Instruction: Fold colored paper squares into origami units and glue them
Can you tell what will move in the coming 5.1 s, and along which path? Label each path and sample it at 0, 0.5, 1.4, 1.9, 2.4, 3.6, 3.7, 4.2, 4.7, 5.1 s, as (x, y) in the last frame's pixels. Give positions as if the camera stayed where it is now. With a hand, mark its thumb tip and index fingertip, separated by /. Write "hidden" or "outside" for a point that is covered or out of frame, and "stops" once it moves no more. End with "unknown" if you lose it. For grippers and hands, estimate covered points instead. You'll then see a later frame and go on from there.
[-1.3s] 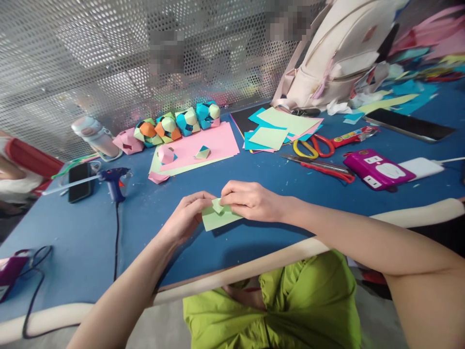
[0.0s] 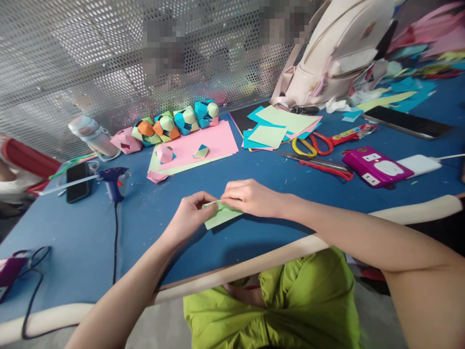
light green origami paper: (221, 214) (222, 214) (224, 217) (223, 223) (225, 218) (221, 219) (222, 217) (213, 198) (217, 203) (217, 199)
left hand: (220, 206)/(219, 208) (218, 201)/(219, 206) (221, 205)/(220, 207) (220, 212)/(215, 213) (221, 207)/(222, 210) (214, 210)/(215, 212) (215, 208)/(214, 212) (210, 193)/(203, 198) (214, 197)/(208, 194) (211, 198)/(206, 197)
right hand: (222, 202)/(222, 206) (223, 202)/(223, 206) (223, 203)/(225, 205) (221, 209)/(226, 211) (226, 206)/(232, 207) (222, 206)/(226, 206) (222, 204)/(225, 206) (217, 201)/(216, 191) (221, 190)/(218, 194) (218, 188)/(223, 187)

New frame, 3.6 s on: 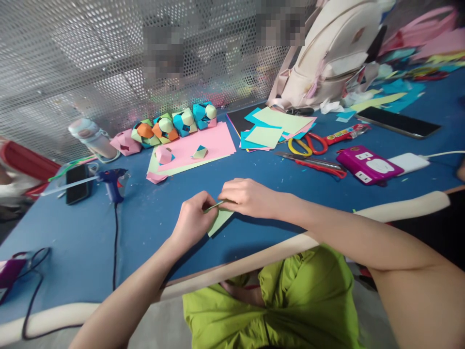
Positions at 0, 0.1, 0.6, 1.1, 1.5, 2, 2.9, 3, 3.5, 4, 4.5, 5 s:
light green origami paper: (219, 217) (220, 216) (212, 197) (215, 202) (216, 198) (213, 201) (220, 204) (219, 206) (220, 206) (222, 207) (223, 209) (226, 211)
left hand: (212, 209)/(214, 211) (213, 207)/(212, 211) (208, 192)/(201, 197) (212, 196)/(207, 193) (210, 197)/(205, 196) (209, 196)/(204, 194) (214, 197)/(207, 200) (215, 198)/(207, 200) (215, 199)/(208, 199) (219, 200)/(211, 199) (218, 202)/(211, 201) (221, 205)/(213, 200)
right hand: (220, 204)/(224, 205) (220, 203)/(223, 205) (215, 199)/(214, 191) (219, 189)/(216, 193) (216, 187)/(221, 186) (221, 189)/(214, 194) (212, 180)/(219, 186) (210, 187)/(215, 189) (212, 191)/(216, 194) (215, 191)/(221, 196) (216, 192)/(218, 197) (218, 195)/(218, 199)

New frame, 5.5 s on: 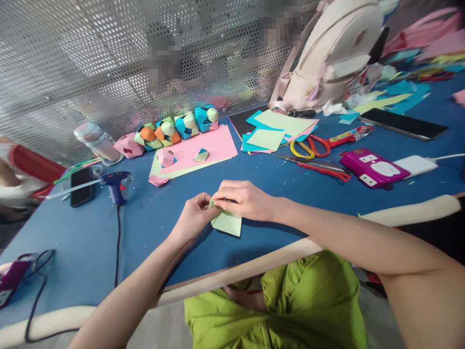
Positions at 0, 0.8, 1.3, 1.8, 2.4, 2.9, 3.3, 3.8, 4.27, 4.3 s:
light green origami paper: (227, 220) (221, 205) (222, 207) (214, 191) (216, 197) (217, 192) (216, 198) stops
left hand: (224, 206)/(214, 208) (219, 198)/(210, 201) (217, 196)/(209, 202) (212, 195)/(203, 199) (217, 195)/(218, 190) (227, 201)/(224, 195) (224, 199)/(221, 194) (223, 200)/(218, 198) (226, 202)/(222, 199) (226, 202)/(222, 199)
right hand: (217, 203)/(213, 205) (222, 195)/(227, 202) (218, 194)/(219, 201) (223, 192)/(216, 181) (223, 196)/(213, 182) (225, 194)/(214, 183) (220, 188)/(222, 192) (221, 197)/(213, 197) (221, 190)/(219, 194) (222, 190)/(220, 195)

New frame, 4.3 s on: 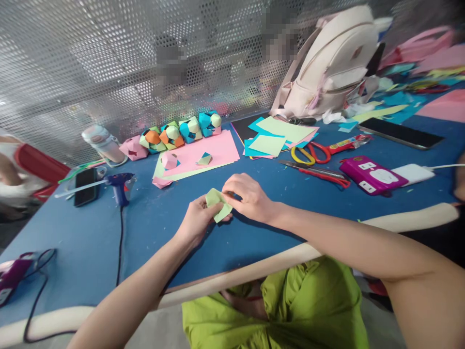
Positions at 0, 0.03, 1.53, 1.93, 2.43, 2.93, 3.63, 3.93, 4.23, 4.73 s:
left hand: (229, 204)/(224, 202) (229, 204)/(225, 201) (224, 204)/(221, 202) (224, 204)/(223, 202) (223, 203)/(222, 200) (225, 202)/(223, 199) (225, 204)/(226, 204) (228, 205)/(228, 209) (227, 203)/(227, 205) (219, 198)/(220, 197)
right hand: (224, 193)/(222, 197) (225, 193)/(223, 198) (217, 203)/(216, 202) (219, 198)/(221, 202) (218, 200)/(219, 202) (219, 197)/(222, 202) (218, 200)/(216, 203) (217, 199)/(219, 204) stops

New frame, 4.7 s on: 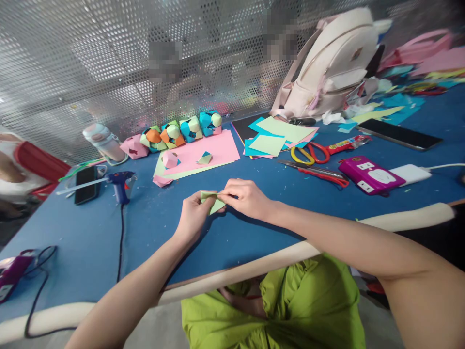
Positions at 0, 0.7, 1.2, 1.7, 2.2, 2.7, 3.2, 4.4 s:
left hand: (219, 197)/(220, 195) (218, 194)/(217, 192) (218, 192)/(223, 195) (214, 189)/(218, 192) (214, 190)/(219, 188) (217, 189)/(220, 192) (214, 189)/(221, 190) (219, 200)/(218, 198)
right hand: (220, 195)/(222, 202) (220, 193)/(219, 195) (225, 191)/(223, 195) (222, 186)/(220, 190) (223, 190)/(226, 192) (222, 189)/(224, 190) (222, 191)/(228, 199) (221, 189)/(217, 195)

